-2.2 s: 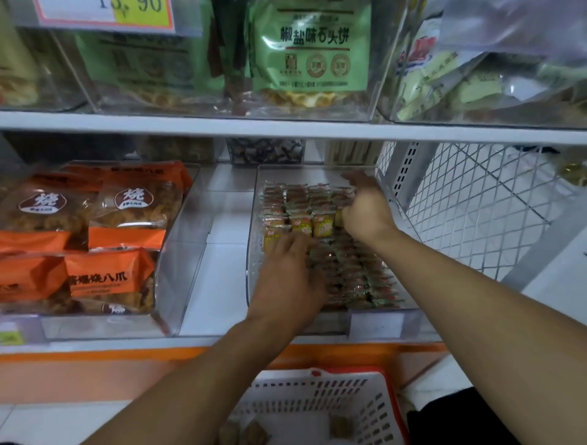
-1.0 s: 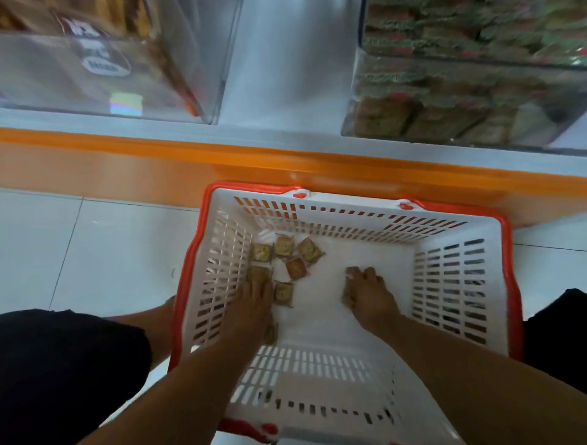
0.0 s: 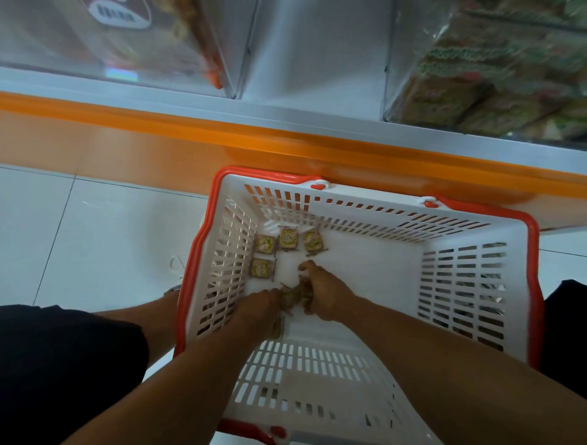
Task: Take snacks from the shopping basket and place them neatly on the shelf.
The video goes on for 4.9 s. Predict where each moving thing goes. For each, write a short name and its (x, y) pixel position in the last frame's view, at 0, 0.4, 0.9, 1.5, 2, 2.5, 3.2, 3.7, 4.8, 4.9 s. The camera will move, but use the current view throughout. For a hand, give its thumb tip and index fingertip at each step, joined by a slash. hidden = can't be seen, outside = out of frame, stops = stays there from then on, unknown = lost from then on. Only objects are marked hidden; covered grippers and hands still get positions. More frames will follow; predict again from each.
small yellow-label snack packet: (306, 292) (316, 312) (465, 277) hidden hidden hidden outside outside hidden hidden
small reddish-brown snack packet: (304, 286) (314, 308) (404, 244) hidden hidden hidden hidden hidden hidden hidden
small yellow-label snack packet: (288, 297) (287, 310) (309, 248) hidden hidden hidden hidden hidden hidden hidden
left hand: (275, 310)/(274, 297) (274, 330)/(269, 326) (349, 256)/(395, 247) unknown
right hand: (306, 309)/(302, 275) (321, 336)/(310, 307) (412, 323)/(379, 220) unknown

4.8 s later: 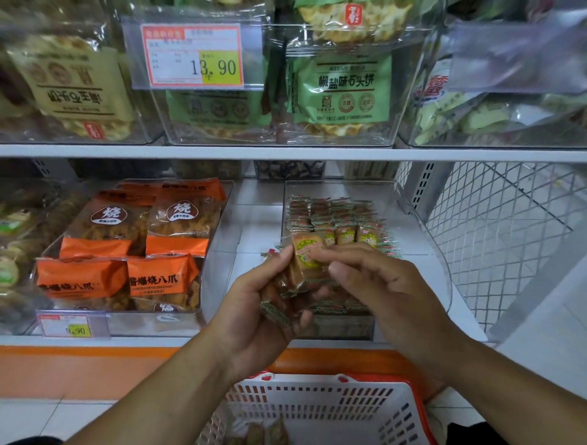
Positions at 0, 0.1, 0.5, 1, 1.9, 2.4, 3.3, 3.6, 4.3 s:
small reddish-brown snack packet: (307, 257) (314, 262) (354, 245) (346, 301) (339, 244) (340, 242) (344, 236) stops
small yellow-label snack packet: (280, 298) (282, 300) (290, 297) (306, 326) (317, 308) (301, 287) (320, 259) (330, 266) (345, 291)
left hand: (299, 248)/(322, 250) (306, 254)/(329, 256) (307, 252)/(324, 261) (343, 279)/(356, 286) (337, 275)/(342, 276) (285, 231)/(333, 270) (306, 277)/(307, 253) (313, 273)/(322, 255) (332, 283)/(322, 263)
right hand: (331, 269)/(314, 254) (329, 281)/(328, 262) (365, 260)/(349, 226) (352, 319)/(330, 292) (328, 252)/(327, 229) (307, 251)/(302, 242) (335, 273)/(320, 262) (328, 289)/(344, 258) (340, 316)/(327, 280)

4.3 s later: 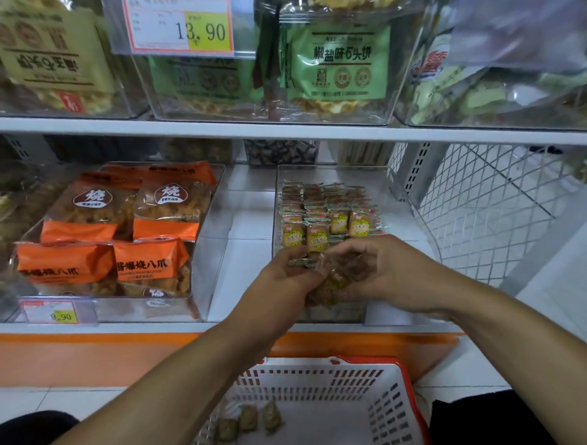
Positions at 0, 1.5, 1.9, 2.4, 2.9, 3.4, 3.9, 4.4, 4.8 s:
small yellow-label snack packet: (338, 275) (355, 227) (370, 234) stops
small yellow-label snack packet: (271, 417) (271, 417) (269, 411) (267, 408) (261, 431) (256, 443) (263, 431) (300, 286) (330, 247)
small yellow-label snack packet: (248, 417) (248, 417) (248, 417) (248, 417) (248, 417) (254, 435) (260, 436) (283, 274) (318, 250)
small yellow-label snack packet: (227, 428) (227, 428) (227, 428) (227, 428) (227, 428) (229, 444) outside (239, 288) (269, 245)
small yellow-label snack packet: hidden hidden hidden outside outside outside outside (248, 315) (286, 278)
small brown snack packet: hidden hidden outside outside outside outside outside (241, 308) (276, 257)
left hand: (325, 266)/(315, 247) (346, 269)/(336, 256) (276, 424)/(269, 427) outside outside outside/(240, 429) outside (269, 303)/(280, 272) (308, 267)/(309, 236)
right hand: (333, 299)/(320, 263) (357, 227)/(336, 204) (291, 399)/(278, 412) (272, 432)/(262, 411) (262, 439)/(263, 429) outside/(259, 428) outside (300, 293)/(295, 275) (323, 242)/(312, 236)

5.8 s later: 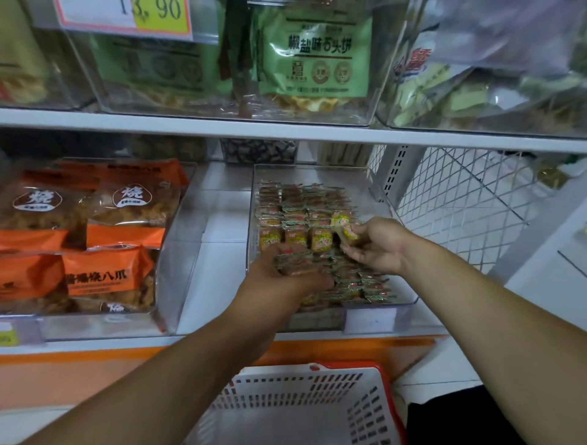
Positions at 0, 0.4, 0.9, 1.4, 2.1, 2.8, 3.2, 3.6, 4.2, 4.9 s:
small yellow-label snack packet: (295, 259) (294, 256) (291, 258) (290, 261) (289, 263) (291, 258) (353, 234) (341, 240) stops
small yellow-label snack packet: (310, 294) (306, 293) (304, 296) (303, 297) (303, 299) (290, 288) (303, 283) (306, 283) (305, 274) (285, 277)
small brown snack packet: (299, 267) (297, 264) (295, 266) (295, 268) (294, 269) (272, 260) (291, 272) (289, 270) (275, 260) (273, 249)
left hand: (335, 287)/(310, 250) (334, 286)/(311, 247) (329, 286)/(307, 250) (330, 286)/(308, 255) (325, 287)/(308, 254) (319, 251)/(324, 249) (306, 275)/(311, 257) (310, 276)/(310, 258) (310, 268)/(298, 246) (305, 292)/(295, 267)
right hand: (352, 233)/(347, 228) (345, 248)/(351, 239) (354, 240)/(346, 202) (354, 251)/(348, 211) (355, 246)/(339, 215) (288, 301)/(277, 248) (339, 252)/(345, 226) (318, 251)/(319, 232) (319, 231)/(319, 226) (278, 255)/(274, 243)

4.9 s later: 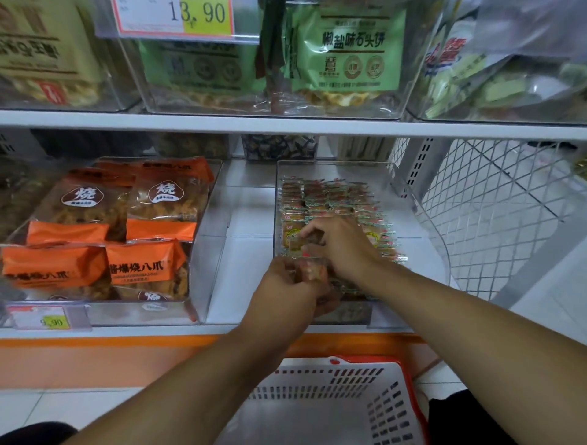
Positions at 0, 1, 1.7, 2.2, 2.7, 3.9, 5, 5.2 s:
small yellow-label snack packet: (312, 270) (328, 252) (324, 244) (320, 243) stops
left hand: (331, 285)/(321, 260) (325, 270)/(313, 241) (365, 291)/(316, 244) (374, 294)/(317, 249) (382, 296)/(340, 236) (384, 288)/(338, 245) (355, 326)/(326, 257) (356, 336)/(328, 267)
right hand: (302, 250)/(299, 237) (337, 277)/(331, 243) (323, 247)/(318, 231) (324, 246)/(326, 227) (345, 252)/(357, 228) (372, 241)/(375, 209) (377, 245)/(384, 214) (377, 247)/(375, 213)

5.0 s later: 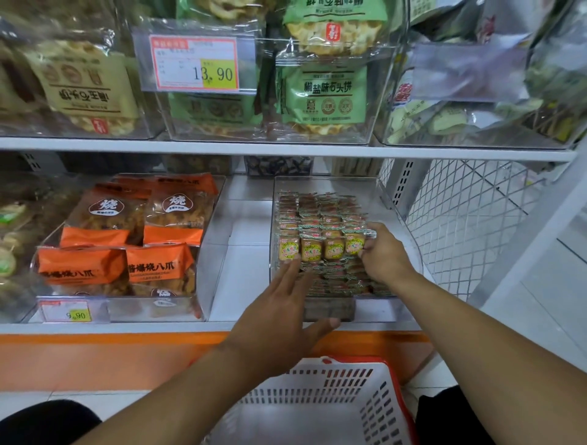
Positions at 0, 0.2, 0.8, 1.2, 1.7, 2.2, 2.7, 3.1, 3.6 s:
left hand: (338, 315)/(315, 258) (340, 325)/(317, 268) (347, 286)/(326, 257) (358, 284)/(334, 257) (356, 282)/(337, 260) (357, 282)/(339, 260) (353, 287)/(338, 265) (355, 288)/(330, 261) (354, 287)/(332, 262)
right hand: (363, 251)/(369, 223) (363, 252)/(361, 222) (336, 248)/(340, 233) (337, 242)/(338, 235) (340, 251)/(363, 233) (343, 252)/(359, 245) (354, 259)/(361, 246) (363, 252)/(359, 231) (353, 255)/(357, 232)

